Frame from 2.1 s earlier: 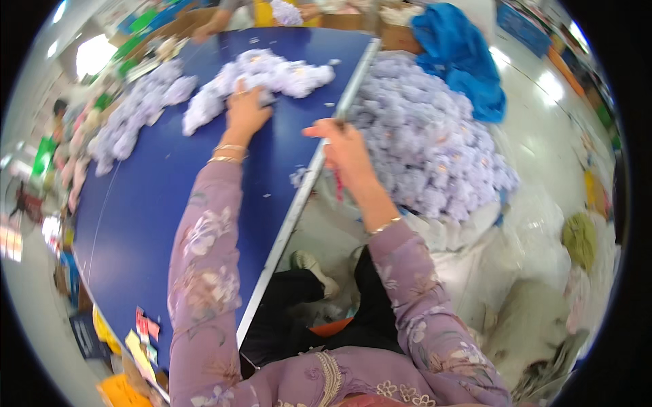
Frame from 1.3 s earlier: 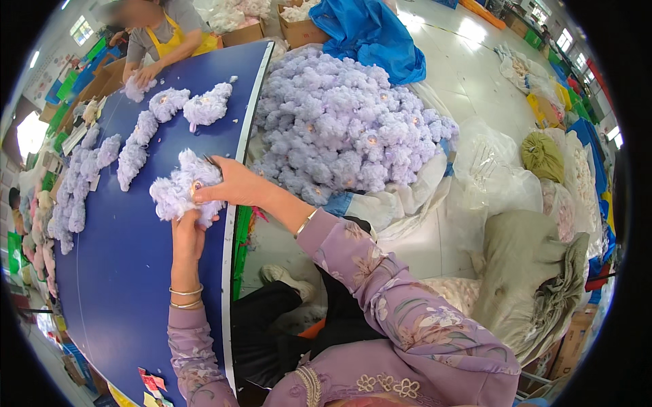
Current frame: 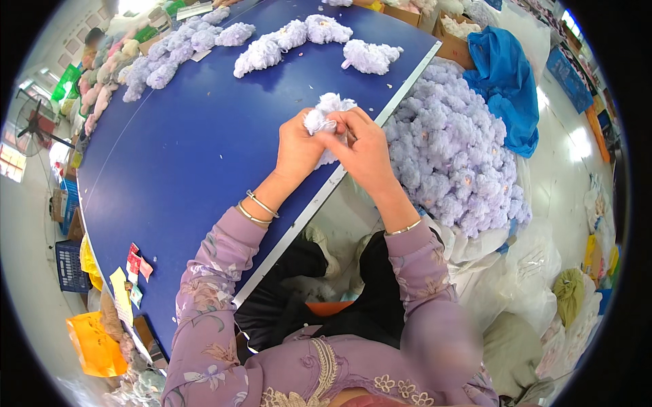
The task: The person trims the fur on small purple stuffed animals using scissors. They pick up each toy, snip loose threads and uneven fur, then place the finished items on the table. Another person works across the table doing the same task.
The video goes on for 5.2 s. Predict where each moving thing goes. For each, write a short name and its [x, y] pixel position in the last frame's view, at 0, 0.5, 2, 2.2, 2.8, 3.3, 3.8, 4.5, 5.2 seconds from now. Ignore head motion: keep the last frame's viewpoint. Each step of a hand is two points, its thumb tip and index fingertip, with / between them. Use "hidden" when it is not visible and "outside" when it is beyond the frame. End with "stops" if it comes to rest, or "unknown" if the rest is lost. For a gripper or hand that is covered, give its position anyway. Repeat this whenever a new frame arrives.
small dark thread scissors with pink ribbon: [347, 132] [412, 119] [434, 111] [443, 116] [406, 112] [381, 112] [409, 111] [367, 126] [377, 141]
fluffy purple plush toy: [330, 122] [334, 123] [389, 107] [396, 105] hidden hidden hidden hidden hidden
fluffy purple plush toy: [257, 57] [257, 57] [257, 57] [257, 57] [301, 64] [338, 94] [370, 84] hidden hidden
fluffy purple plush toy: [161, 74] [161, 74] [161, 74] [161, 74] [161, 74] [161, 74] [161, 74] [161, 74] [174, 71]
left hand: [332, 125]/[326, 121] [328, 115]/[329, 114] [369, 94]/[379, 100] [367, 95]/[378, 95] [307, 74]/[296, 54] [317, 73]/[332, 75] [325, 82]/[345, 95] [191, 86]/[183, 84] [193, 80]/[178, 74]
right hand: [325, 139]/[332, 121] [387, 131]/[383, 120] [416, 103]/[414, 111] [428, 106]/[424, 110] [390, 105]/[386, 107] [354, 116]/[361, 108] [385, 108]/[383, 106] [352, 121]/[351, 124] [364, 133]/[363, 135]

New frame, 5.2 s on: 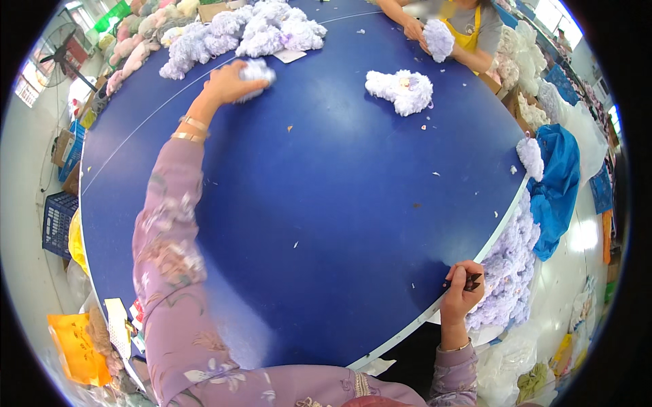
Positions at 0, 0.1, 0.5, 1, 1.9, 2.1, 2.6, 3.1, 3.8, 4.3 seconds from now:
small dark thread scissors with pink ribbon: [470, 282] [468, 280] [463, 280] [463, 277] [464, 278] [464, 279] [454, 269] [442, 258] [431, 252] [445, 252]
fluffy purple plush toy: [253, 77] [255, 106] [306, 173] [306, 173] [306, 173] [306, 173] [406, 262] [450, 310] [429, 306] [439, 309]
small white paper card: [289, 55] [289, 55] [289, 55] [289, 55] [332, 78] [338, 93] stops
left hand: [261, 85]/[241, 66] [272, 74]/[258, 82] [325, 88]/[316, 78] [325, 87]/[317, 68] [316, 83]/[321, 71] [302, 103]/[308, 102] [365, 233]/[350, 184] [386, 230]/[382, 204] [381, 225]/[381, 204] [379, 233]/[382, 186]
right hand: [461, 266]/[458, 266] [460, 266]/[457, 265] [455, 264]/[453, 265] [454, 263]/[452, 263] [454, 264]/[452, 263] [456, 264]/[453, 264] [440, 248]/[452, 223] [424, 261]/[420, 257] [411, 255]/[406, 245] [434, 248]/[418, 251]

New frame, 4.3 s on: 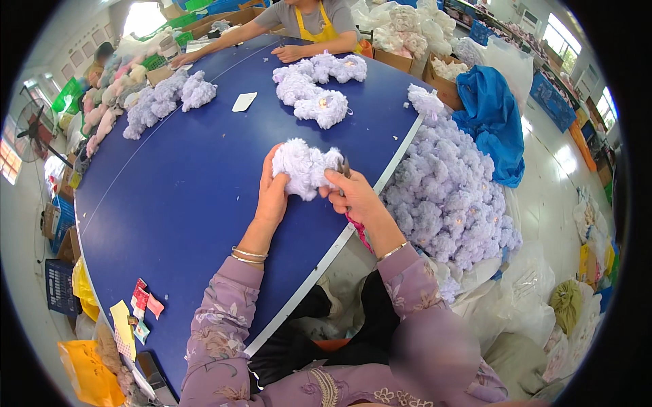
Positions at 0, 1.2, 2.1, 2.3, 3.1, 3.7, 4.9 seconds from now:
small dark thread scissors with pink ribbon: [344, 169] [365, 163] [339, 173] [354, 163] [363, 166] [368, 169] [350, 221]
fluffy purple plush toy: [306, 168] [484, 159] hidden hidden hidden hidden hidden
fluffy purple plush toy: hidden [243, 117] [252, 131] [285, 140] [331, 179] [334, 189] hidden
left hand: [288, 171]/[283, 144] [293, 150]/[283, 136] [249, 134]/[243, 119] [295, 147]/[296, 138] [333, 196]/[336, 187] [341, 206]/[343, 199] [425, 89]/[410, 87]
right hand: [331, 167]/[324, 176] [348, 164]/[348, 159] [328, 172]/[327, 175] [341, 160]/[340, 155] [335, 175]/[333, 165] [341, 190]/[333, 168] [344, 237]/[342, 243]

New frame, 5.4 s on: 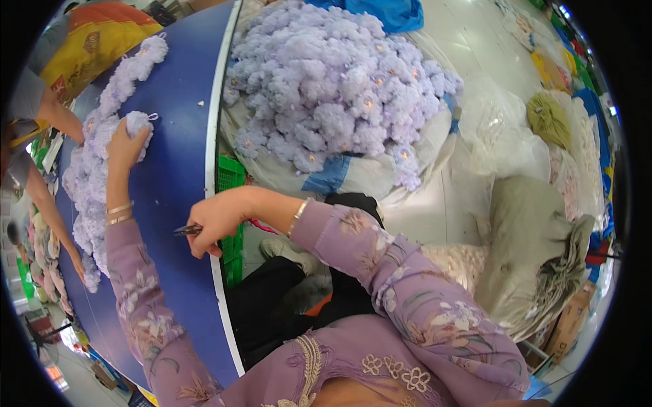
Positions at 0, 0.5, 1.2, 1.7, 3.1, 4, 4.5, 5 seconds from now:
small dark thread scissors with pink ribbon: [189, 230] [196, 137] [189, 187] [221, 129] [211, 134] [189, 183] [210, 132] [192, 155]
fluffy purple plush toy: [135, 132] [145, 198] [153, 223] [157, 161] hidden hidden hidden hidden
fluffy purple plush toy: hidden [145, 234] [145, 234] [145, 234] [139, 229] [174, 191] [171, 132] hidden
left hand: [145, 129]/[130, 122] [149, 191]/[144, 169] [163, 200]/[155, 187] [150, 180]/[150, 165] [150, 236]/[124, 223] [167, 213]/[163, 192] [127, 202]/[137, 194] [145, 185]/[147, 187]
right hand: [200, 257]/[208, 255] [178, 141]/[182, 152] [181, 221]/[187, 193] [197, 150]/[206, 145] [194, 146]/[195, 151] [174, 216]/[178, 194] [193, 137]/[196, 143] [178, 170]/[185, 169]

